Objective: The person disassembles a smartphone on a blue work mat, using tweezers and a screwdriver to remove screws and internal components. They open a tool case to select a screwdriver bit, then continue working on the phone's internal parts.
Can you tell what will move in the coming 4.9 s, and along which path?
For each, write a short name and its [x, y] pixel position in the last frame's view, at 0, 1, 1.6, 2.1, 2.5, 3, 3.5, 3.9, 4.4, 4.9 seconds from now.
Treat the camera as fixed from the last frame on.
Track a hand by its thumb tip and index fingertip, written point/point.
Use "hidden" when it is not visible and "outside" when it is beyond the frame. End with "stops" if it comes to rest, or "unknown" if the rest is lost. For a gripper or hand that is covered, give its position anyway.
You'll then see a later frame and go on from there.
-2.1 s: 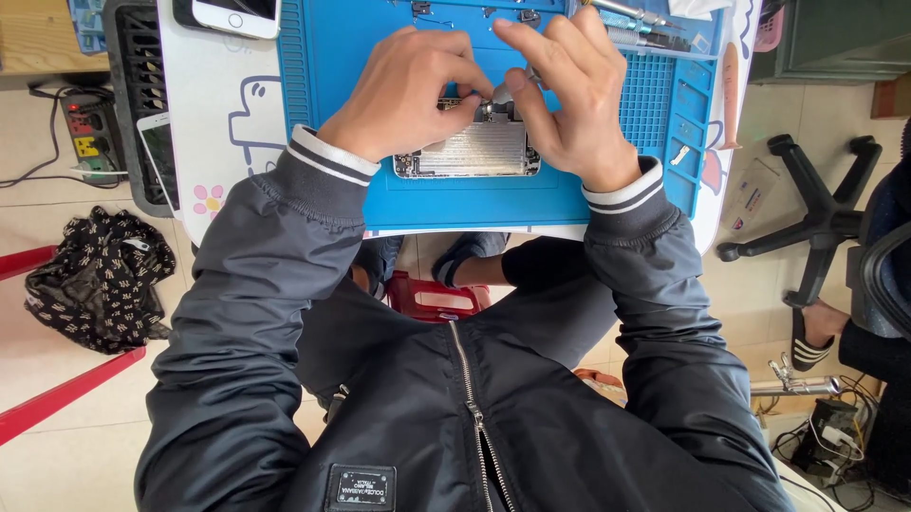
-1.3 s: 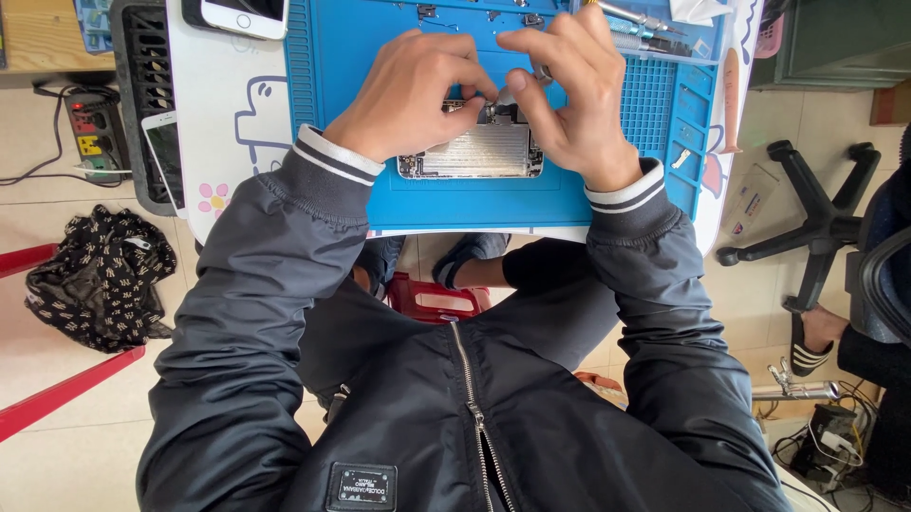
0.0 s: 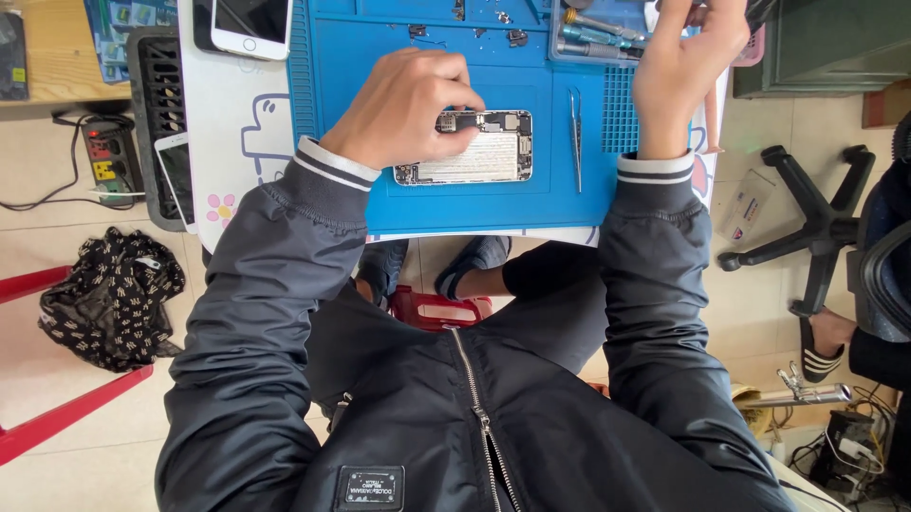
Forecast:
opened smartphone body: [464, 148] [468, 150] [481, 173] stops
silver precision screwdriver: [695, 14] hidden [630, 25] stops
red plastic stool: [440, 310] [440, 310] [440, 310] [440, 310] [440, 310] [453, 314] [449, 287] [460, 293] [481, 312] [453, 306]
left hand: [475, 119]/[481, 109] [476, 122]/[484, 103] [341, 299]/[333, 279] [356, 307]/[276, 285] [338, 294]/[317, 277] [453, 329]/[452, 309] [461, 314]/[469, 297] [517, 295]/[502, 286] [510, 292]/[512, 284] [416, 216]/[413, 198]
right hand: outside outside [645, 243]/[639, 249] [564, 312]/[580, 294] [569, 320]/[588, 301] [559, 328]/[578, 317] [521, 295]/[527, 289] [523, 291]/[525, 285] [523, 287]/[527, 287] [586, 309]/[582, 314]

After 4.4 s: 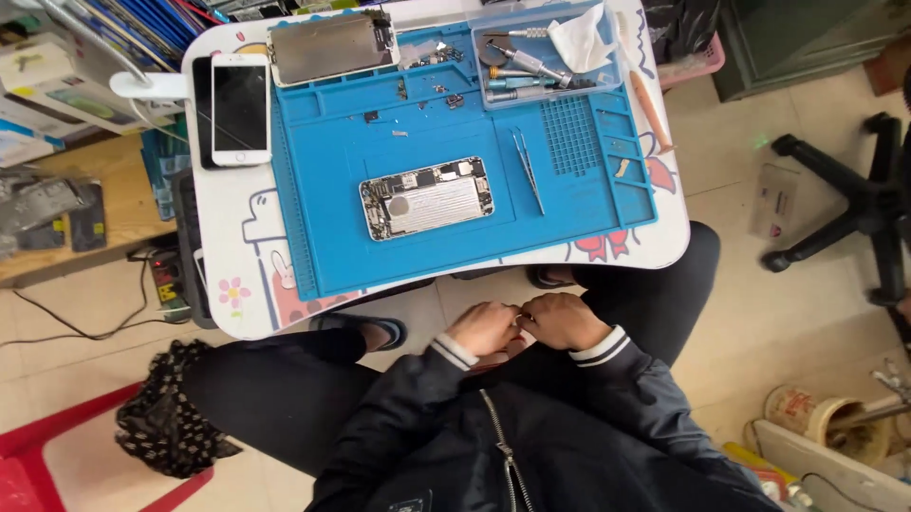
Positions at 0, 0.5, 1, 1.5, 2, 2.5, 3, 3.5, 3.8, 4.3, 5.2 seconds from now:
opened smartphone body: [426, 198] [426, 198] [413, 197] [425, 201] [422, 219] [421, 234] [433, 228] [428, 225] [430, 224] [429, 223] [415, 211]
curved metal tweezers: [528, 171] [528, 171] [528, 171] [528, 171] [528, 171] [528, 171] [519, 156] [509, 149] [447, 128] [421, 123] [412, 111]
red plastic stool: [494, 356] [459, 350] stops
left hand: [514, 328]/[516, 321] [369, 261]/[363, 245] [384, 232]/[370, 205] [405, 206]/[384, 189] [392, 193]/[385, 190] [400, 197]/[387, 199] [400, 186]/[404, 192] [420, 199]/[408, 188] [425, 200]/[406, 176] [425, 198]/[405, 177] [424, 244]/[413, 279]
right hand: [522, 319]/[530, 320] [535, 314]/[537, 320] [432, 233]/[426, 165] [435, 243]/[469, 183] [433, 271]/[482, 229] [490, 210]/[506, 196] [511, 166]/[534, 163] [511, 156]/[515, 153] [434, 130]/[432, 124] [403, 112]/[405, 100] [392, 122]/[393, 130]

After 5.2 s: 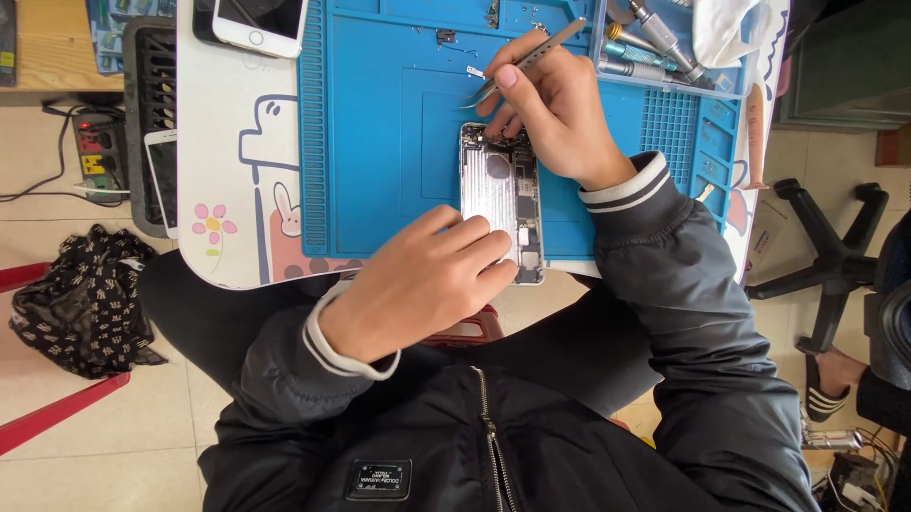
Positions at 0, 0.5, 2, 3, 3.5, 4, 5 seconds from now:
opened smartphone body: [501, 203] [466, 159] [380, 147] [369, 134] [445, 123] [466, 141] [423, 101]
curved metal tweezers: [528, 63] [510, 76] [465, 73] [545, 85] [605, 113] [587, 125] [572, 155]
left hand: [491, 242]/[468, 283] [464, 164]/[497, 131] [459, 171]/[425, 137] [366, 127]/[382, 158] [456, 130]/[470, 141] [485, 142]/[490, 149] [456, 120]/[460, 127]
right hand: [503, 71]/[486, 78] [488, 89]/[462, 118] [444, 70]/[442, 66] [508, 83]/[497, 78] [568, 120]/[557, 119] [549, 134]/[540, 132] [527, 149]/[529, 152]

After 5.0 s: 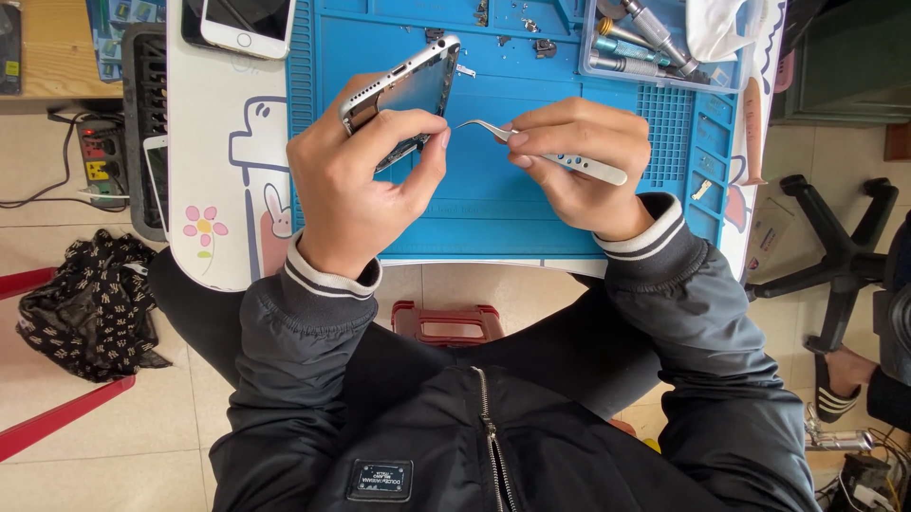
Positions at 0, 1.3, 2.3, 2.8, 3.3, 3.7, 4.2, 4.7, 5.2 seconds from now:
opened smartphone body: [403, 100] [412, 99] [378, 93] [367, 90] [405, 83] [428, 85] [426, 76] [434, 79] [438, 78]
curved metal tweezers: [548, 151] [540, 152] [539, 108] [522, 118] [533, 122] [523, 120] [524, 120] [520, 124] [516, 127]
left hand: [438, 118]/[441, 126] [445, 119]/[444, 127] [381, 120]/[342, 49] [400, 134]/[316, 42] [413, 144]/[370, 68] [422, 142]/[400, 77] [422, 143]/[402, 92] stops
right hand: [511, 147]/[513, 150] [507, 156]/[504, 148] [508, 108]/[498, 137] [491, 124]/[487, 151] [501, 131]/[494, 131] [494, 127]/[488, 149] [497, 122]/[487, 137] [491, 122]/[485, 133] [486, 127]/[481, 133]

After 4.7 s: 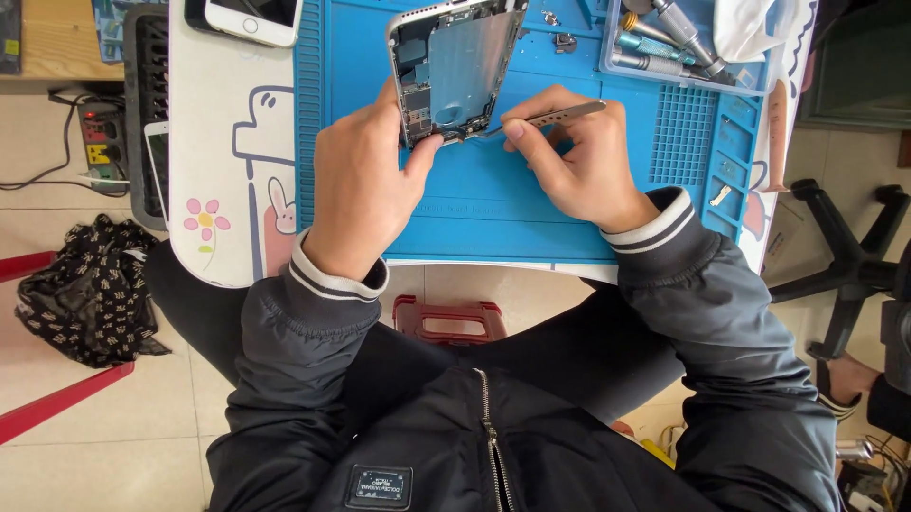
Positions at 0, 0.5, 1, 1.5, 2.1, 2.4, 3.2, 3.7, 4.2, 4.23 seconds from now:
opened smartphone body: [453, 71] [457, 70] [459, 72] [458, 72] [459, 72] [460, 72] [460, 73] [478, 79] [506, 85] [506, 83]
curved metal tweezers: [541, 121] [526, 127] [522, 127] [525, 127] [522, 128] [523, 128] [549, 142] [650, 224] [642, 241] [642, 241]
left hand: [439, 134]/[416, 78] [438, 135]/[418, 81] [438, 135]/[418, 80] [437, 136]/[419, 83] [437, 136]/[417, 80] [436, 135]/[418, 81] [439, 137]/[414, 78] [450, 139]/[435, 71] [476, 144]/[465, 83] [476, 144]/[465, 83]
right hand: [512, 119]/[504, 130] [507, 124]/[500, 130] [504, 123]/[499, 131] [506, 121]/[500, 127] [507, 122]/[501, 131] [506, 121]/[502, 132] [529, 128]/[521, 133] [615, 201]/[638, 184] [731, 77]/[720, 88] [728, 64]/[727, 72]

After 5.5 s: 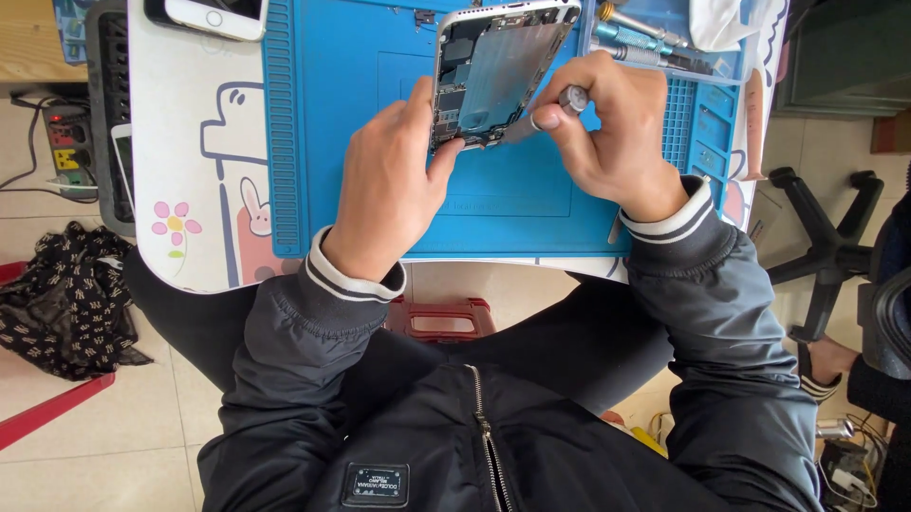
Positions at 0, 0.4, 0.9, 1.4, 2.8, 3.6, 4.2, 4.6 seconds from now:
silver precision screwdriver: [544, 118] [538, 119] [534, 120] [535, 119] [530, 119] [511, 122] stops
right hand: [544, 110]/[543, 104] [534, 113]/[544, 107] [533, 116]/[542, 106] [531, 116]/[542, 105] [514, 110]/[530, 95] [517, 107]/[500, 89] [508, 121]/[509, 78] [521, 112]/[507, 86]

